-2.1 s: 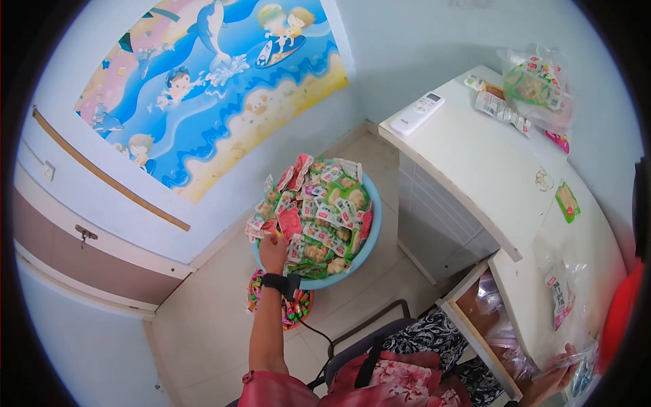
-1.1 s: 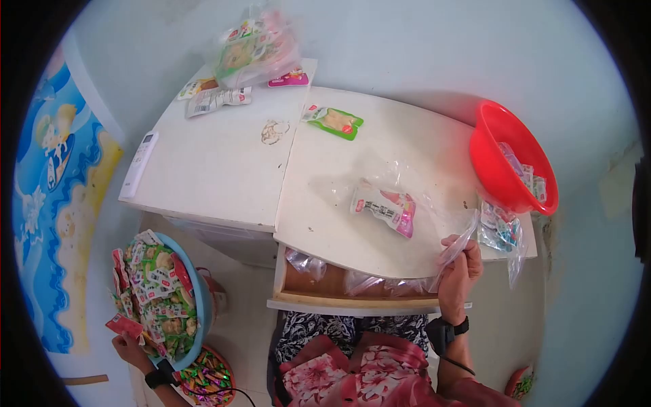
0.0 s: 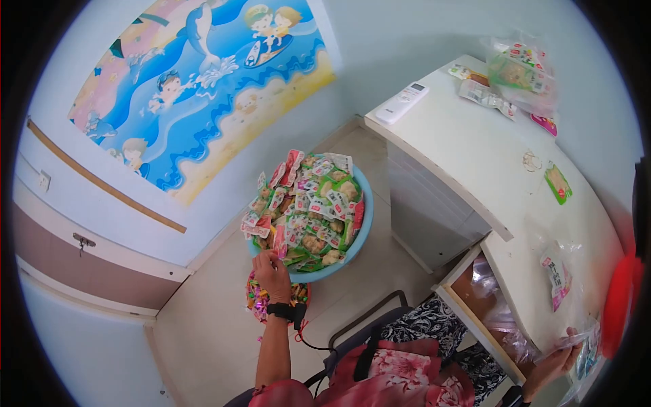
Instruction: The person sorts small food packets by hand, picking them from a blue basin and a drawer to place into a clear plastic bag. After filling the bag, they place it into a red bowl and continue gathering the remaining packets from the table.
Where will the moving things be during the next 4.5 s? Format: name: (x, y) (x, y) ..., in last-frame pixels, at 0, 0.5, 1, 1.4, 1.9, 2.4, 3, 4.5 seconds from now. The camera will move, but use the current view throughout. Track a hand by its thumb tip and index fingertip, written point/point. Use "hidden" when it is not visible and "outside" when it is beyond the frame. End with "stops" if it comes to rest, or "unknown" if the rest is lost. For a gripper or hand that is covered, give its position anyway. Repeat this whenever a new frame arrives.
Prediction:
clear plastic zip bag: (559, 288) (560, 285) (559, 290) (562, 293) (558, 289) (561, 293) (567, 303) (560, 290)
red and white snack packet: (258, 226) (258, 226) (277, 220) (294, 214) (320, 206) (422, 274) (533, 268) (321, 211)
left hand: (275, 258)/(275, 257) (276, 245)/(269, 242) (261, 227)/(260, 224) (241, 219)/(240, 220) (300, 227)/(300, 222) (390, 277)/(394, 274) (523, 278)/(527, 270) (313, 230)/(314, 223)
right hand: (571, 342)/(573, 331) (571, 340)/(573, 328) (568, 340)/(570, 332) (568, 341)/(570, 333) (567, 345)/(571, 338) (563, 361)/(564, 359) (553, 361)/(556, 359) (560, 351)/(558, 348)

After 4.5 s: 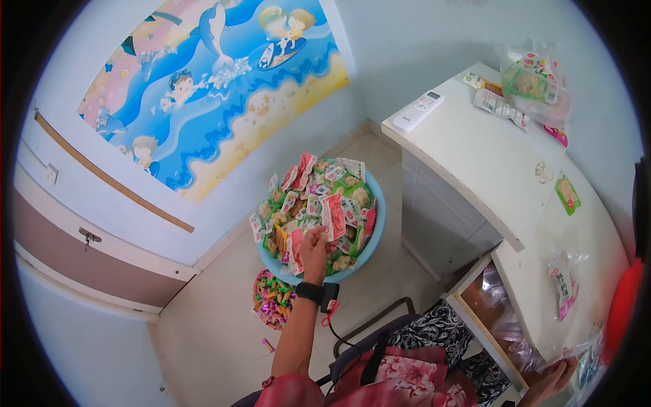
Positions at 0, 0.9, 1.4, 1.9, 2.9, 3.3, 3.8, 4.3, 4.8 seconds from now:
clear plastic zip bag: (566, 300) (566, 301) (569, 317) (572, 311) (568, 301) (563, 301) (579, 312) (579, 312) (560, 304)
red and white snack packet: (333, 217) (335, 239) stops
red snack packet with barcode: (304, 170) (304, 168) (305, 168) (317, 174) (349, 206) (332, 191) (526, 307) hidden (586, 290)
red and white snack packet: hidden hidden hidden hidden hidden (381, 226) (524, 359) (593, 352) (591, 323)
left hand: (325, 235)/(325, 228) (302, 181)/(281, 173) (312, 178)/(299, 170) (312, 186)/(309, 175) (332, 219)/(334, 199) (335, 206)/(338, 187) (537, 348)/(551, 321) (576, 288)/(590, 253) (547, 270)/(557, 254)
right hand: (563, 361)/(562, 358) (570, 351)/(574, 344) (567, 359)/(569, 353) (568, 356)/(569, 349) (568, 351)/(575, 343) (567, 366)/(568, 360) (540, 381)/(561, 350) unknown

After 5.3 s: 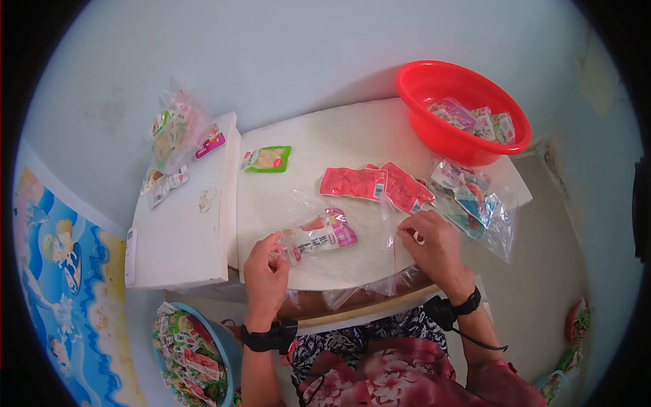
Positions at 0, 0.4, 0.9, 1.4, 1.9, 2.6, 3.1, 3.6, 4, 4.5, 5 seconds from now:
clear plastic zip bag: (341, 242) (334, 243) (321, 245) (327, 242) (330, 235) (323, 239) (346, 223) stops
pink and white snack packet: (321, 235) (324, 234) (361, 231) (409, 215) (194, 252) (176, 239) stops
red and white snack packet: (406, 189) (406, 189) (406, 189) (406, 189) (406, 189) (406, 190) (395, 173) (392, 208) (396, 274) (307, 221) (298, 213)
red and white snack packet: hidden hidden hidden hidden hidden hidden hidden hidden hidden (449, 237) (423, 222)
left hand: (282, 257)/(279, 234) (279, 263)/(285, 241) (266, 264)/(270, 246) (264, 264)/(263, 245) (266, 267)/(260, 249) (272, 266)/(252, 247) (345, 267)/(336, 241) (415, 253)/(400, 231) (405, 285)/(401, 268) (318, 226)/(299, 188) (322, 243)/(326, 224)
right hand: (403, 235)/(406, 230) (364, 238)/(364, 229) (385, 221)/(381, 215) (427, 178)/(420, 173) (193, 221)/(196, 225) (425, 200)/(425, 181) (430, 197)/(425, 176) (446, 230)/(436, 225) (444, 266)/(435, 235) (473, 236)/(464, 233) (443, 224)/(434, 219)

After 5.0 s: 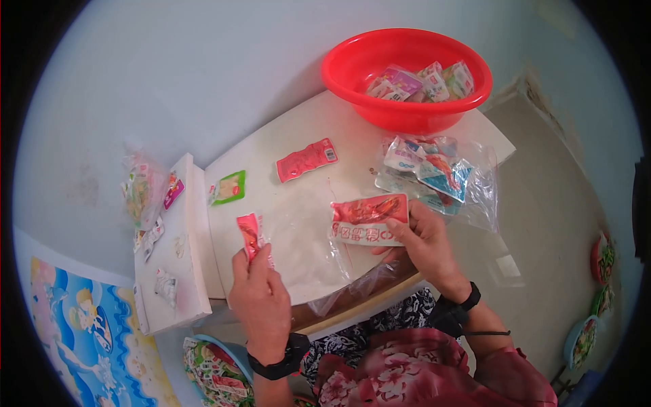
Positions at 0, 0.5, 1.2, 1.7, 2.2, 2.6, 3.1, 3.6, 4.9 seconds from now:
clear plastic zip bag: (300, 239) (269, 261) (315, 250) (309, 237) (296, 240) (301, 243) (319, 250) (314, 252) (326, 268)
red and white snack packet: (252, 239) (283, 245) (348, 262) (324, 268) (295, 254) (325, 242) (409, 254) (339, 266) (301, 291)
red and white snack packet: (370, 220) (324, 242) (303, 251) (288, 231) (287, 242) stops
left hand: (267, 268)/(267, 249) (293, 272)/(288, 262) (344, 289)/(344, 282) (338, 293)/(334, 289) (309, 281)/(305, 278) (313, 280)/(314, 275) (337, 280)/(334, 282) (363, 288)/(362, 285) (314, 302)/(285, 262)
right hand: (392, 218)/(384, 212) (356, 238)/(345, 230) (328, 254)/(329, 248) (318, 244)/(310, 235) (346, 247)/(350, 245) (348, 232)/(346, 219) (447, 243)/(444, 243) (379, 264)/(372, 261) (327, 287)/(320, 271)

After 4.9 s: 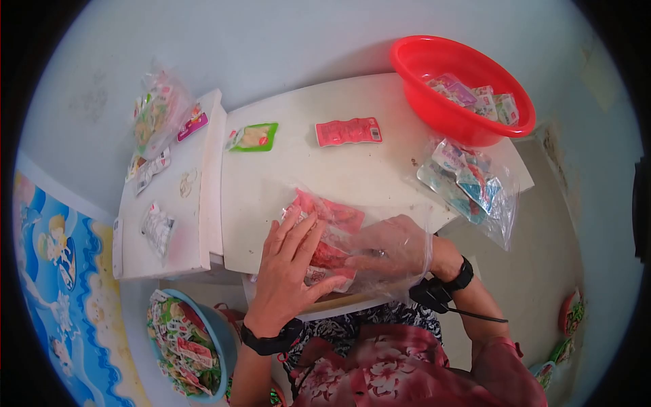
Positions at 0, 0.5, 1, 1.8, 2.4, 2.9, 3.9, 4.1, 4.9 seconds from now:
clear plastic zip bag: (356, 244) (343, 206) (345, 199) (345, 202) (359, 209) (342, 212) (314, 211) (323, 209) (316, 220)
red snack packet with barcode: (348, 131) (348, 131) (347, 131) (354, 117) (425, 184) (374, 199) (301, 196) stops
red and white snack packet: (328, 263) (344, 232) (336, 229) (322, 226) (299, 240) stops
red and white snack packet: (330, 215) (315, 195) (303, 192) (303, 192) (303, 192) (303, 192) hidden hidden hidden
left hand: (338, 278)/(321, 227) (349, 261)/(325, 219) (343, 253)/(315, 218) (322, 260)/(290, 212) (397, 217)/(376, 200) (383, 216)/(383, 208) (249, 253)/(244, 236) (190, 279)/(189, 272) (199, 351)/(168, 345)
right hand: (357, 264)/(348, 246) (361, 200)/(351, 188) (390, 122)/(387, 123) (379, 126)/(382, 111) (455, 190)/(452, 183) (410, 195)/(401, 192) (417, 196)/(411, 194) (425, 211)/(417, 209) (411, 236)/(401, 230)

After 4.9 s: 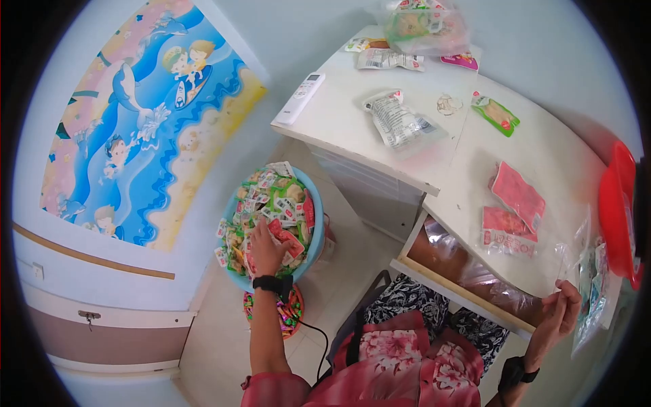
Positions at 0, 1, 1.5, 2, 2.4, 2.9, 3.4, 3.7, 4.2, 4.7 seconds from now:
clear plastic zip bag: (529, 229) (552, 231) (552, 231) (547, 228) (553, 232) (545, 238) (542, 237) (544, 233) (539, 241) (541, 244)
red and white snack packet: (286, 239) (497, 304) (588, 300) (569, 270) (533, 238) (508, 241) (530, 240) (535, 240) (527, 246) (528, 249)
red snack packet with barcode: (519, 194) (519, 194) (519, 194) (519, 194) (519, 194) (519, 194) (527, 201) (524, 198) (524, 207) (526, 206)
left hand: (289, 244)/(261, 219) (486, 298)/(483, 277) (568, 279)/(577, 255) (571, 260)/(572, 257) (579, 275)/(587, 267) (585, 277)/(591, 270) (515, 264)/(543, 201) (511, 272)/(533, 220) (515, 267)/(525, 209) (504, 267)/(529, 221)
right hand: (565, 293)/(563, 284) (505, 333)/(517, 303) (592, 318)/(594, 307) (580, 279)/(573, 273) (560, 262)/(557, 257) (546, 283)/(546, 266) (562, 256)/(563, 246) (566, 253)/(567, 237) (552, 271)/(549, 256) (557, 261)/(562, 233)

